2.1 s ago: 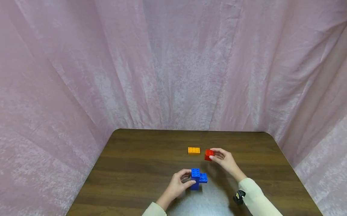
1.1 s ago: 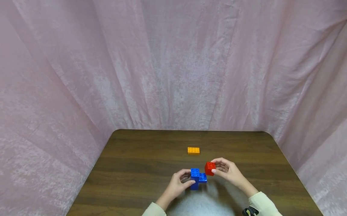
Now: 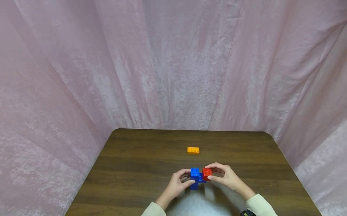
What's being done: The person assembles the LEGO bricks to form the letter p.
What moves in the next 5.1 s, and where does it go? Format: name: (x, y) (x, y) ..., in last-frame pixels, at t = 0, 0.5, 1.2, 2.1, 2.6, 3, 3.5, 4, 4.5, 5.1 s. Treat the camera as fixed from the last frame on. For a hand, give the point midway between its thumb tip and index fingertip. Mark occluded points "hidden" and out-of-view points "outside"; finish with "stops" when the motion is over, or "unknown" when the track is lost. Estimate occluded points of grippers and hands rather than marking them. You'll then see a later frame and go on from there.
right hand: (205, 172) (205, 172) (204, 172) (205, 171) (205, 160) (201, 151) (199, 144) (197, 146) (196, 148) (195, 151)

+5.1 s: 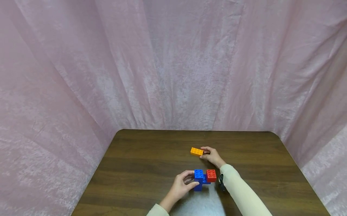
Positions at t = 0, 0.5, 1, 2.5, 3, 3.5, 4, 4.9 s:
yellow-orange LEGO brick: (197, 152) (198, 152) (200, 151) (202, 158) (202, 163) (203, 167) (203, 170) (203, 172)
right hand: (199, 152) (199, 152) (202, 151) (205, 158) (205, 162) (207, 167) (207, 169) (204, 170)

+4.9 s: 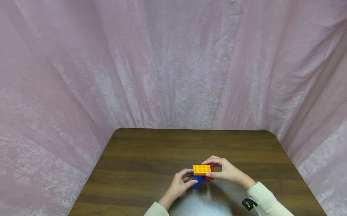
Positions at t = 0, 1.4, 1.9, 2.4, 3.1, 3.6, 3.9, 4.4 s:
red LEGO block: (210, 176) (210, 176) (210, 176) (210, 176) (209, 177) (209, 175) (207, 172) (203, 163)
yellow-orange LEGO brick: (202, 170) (201, 171) (202, 171) (201, 170) (200, 170) (200, 169) (198, 165) (195, 156)
blue LEGO brick assembly: (198, 180) (198, 180) (198, 181) (197, 180) (196, 180) (196, 180) (194, 177) (192, 172)
left hand: (194, 175) (194, 176) (194, 176) (193, 176) (191, 176) (190, 174) (189, 171) (186, 165)
right hand: (203, 168) (201, 170) (201, 170) (206, 168) (210, 173) (210, 173) (208, 169) (205, 160)

